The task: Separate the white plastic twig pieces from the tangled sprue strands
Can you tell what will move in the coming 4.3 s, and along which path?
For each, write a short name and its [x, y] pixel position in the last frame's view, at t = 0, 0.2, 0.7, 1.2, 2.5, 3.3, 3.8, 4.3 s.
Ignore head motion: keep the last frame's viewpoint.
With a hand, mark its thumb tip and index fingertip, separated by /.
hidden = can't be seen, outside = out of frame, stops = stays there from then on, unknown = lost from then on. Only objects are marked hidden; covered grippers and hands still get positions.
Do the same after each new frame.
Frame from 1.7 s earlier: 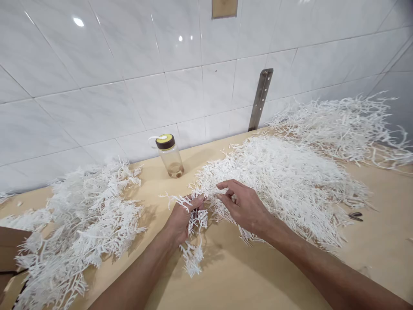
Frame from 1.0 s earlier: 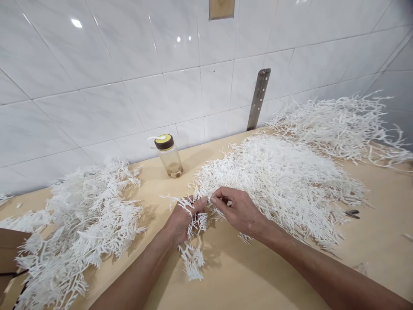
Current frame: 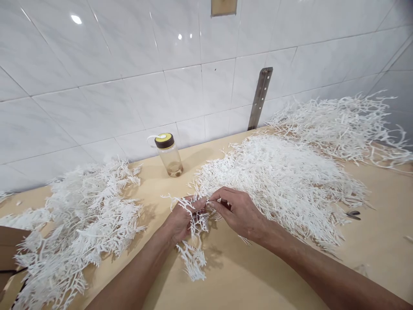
left hand: [207, 200]/[205, 206] [208, 198]/[206, 212] [210, 200]/[206, 212] [220, 214]/[216, 207] [211, 203]/[209, 203] [206, 198]/[201, 208] [207, 199]/[204, 206] unknown
right hand: [214, 201]/[210, 205] [215, 200]/[212, 205] [234, 179]/[236, 185] [217, 200]/[218, 206] [214, 199]/[216, 198] [213, 198]/[214, 208] [212, 203]/[217, 212] [213, 204]/[217, 206]

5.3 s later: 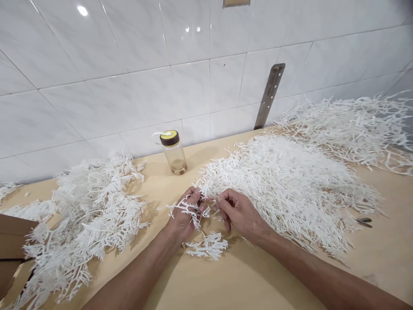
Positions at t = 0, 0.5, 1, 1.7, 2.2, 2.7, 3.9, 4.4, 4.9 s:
left hand: [205, 192]/[199, 199] [210, 194]/[202, 202] [212, 196]/[207, 204] [213, 196]/[207, 205] [209, 195]/[203, 204] [206, 193]/[198, 199] [212, 198]/[208, 205] [209, 195]/[202, 203] [208, 196]/[201, 202]
right hand: [217, 198]/[221, 208] [222, 196]/[220, 198] [218, 200]/[221, 209] [220, 203]/[221, 206] [218, 198]/[220, 206] [221, 203]/[221, 206] [216, 201]/[220, 207] [216, 198]/[220, 206] [219, 205]/[217, 212]

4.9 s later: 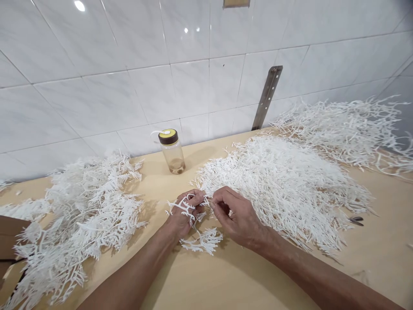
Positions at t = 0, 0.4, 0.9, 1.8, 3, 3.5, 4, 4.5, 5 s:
left hand: [207, 194]/[199, 201] [206, 194]/[199, 201] [210, 197]/[205, 204] [208, 196]/[204, 203] [213, 203]/[208, 210] [214, 203]/[209, 212] [214, 205]/[209, 213] stops
right hand: [217, 204]/[215, 210] [221, 199]/[223, 201] [213, 199]/[214, 203] [224, 192]/[224, 194] [228, 186]/[231, 193] [221, 194]/[216, 191] [219, 199]/[216, 203] [218, 200]/[216, 204] [219, 198]/[219, 204]

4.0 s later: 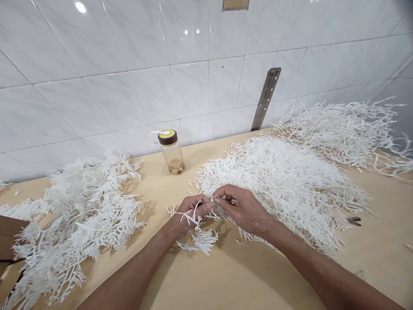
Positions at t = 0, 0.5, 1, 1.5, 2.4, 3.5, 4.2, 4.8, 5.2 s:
left hand: [213, 205]/[208, 213] [213, 205]/[209, 213] [215, 207]/[208, 215] [219, 214]/[211, 222] [214, 206]/[211, 214] [207, 197]/[206, 204] [212, 202]/[215, 204] [219, 214]/[214, 213] [217, 206]/[211, 207]
right hand: [217, 199]/[215, 203] [217, 200]/[215, 205] [218, 199]/[218, 205] [226, 191]/[226, 200] [217, 204]/[216, 208] [224, 191]/[223, 193] [220, 191]/[223, 198] [222, 189]/[223, 196] [220, 190]/[218, 197]

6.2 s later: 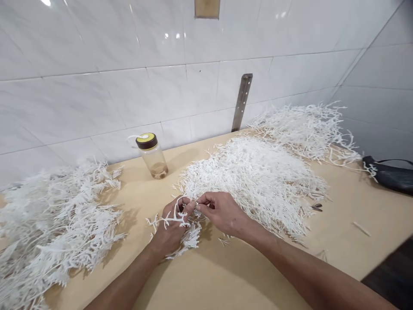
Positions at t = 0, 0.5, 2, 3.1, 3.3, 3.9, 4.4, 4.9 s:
left hand: [196, 204]/[192, 211] [199, 212]/[193, 214] [197, 206]/[190, 212] [198, 208]/[189, 215] [198, 212]/[191, 215] [195, 201]/[188, 212] [194, 209]/[187, 210] [195, 200]/[184, 210]
right hand: [198, 206]/[198, 211] [198, 214]/[202, 218] [198, 206]/[198, 211] [200, 212]/[202, 218] [201, 212]/[199, 217] [199, 208]/[198, 213] [195, 218]/[193, 222] [208, 190]/[211, 194]

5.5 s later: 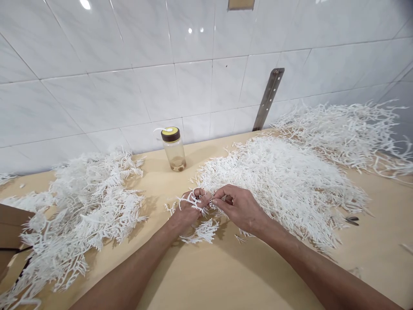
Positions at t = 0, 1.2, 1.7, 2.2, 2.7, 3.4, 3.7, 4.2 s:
right hand: [216, 199]/[217, 205] [223, 191]/[221, 191] [216, 201]/[216, 207] [215, 205]/[216, 210] [214, 213]/[214, 219] [216, 203]/[215, 209] [217, 201]/[216, 207] [215, 204]/[213, 211]

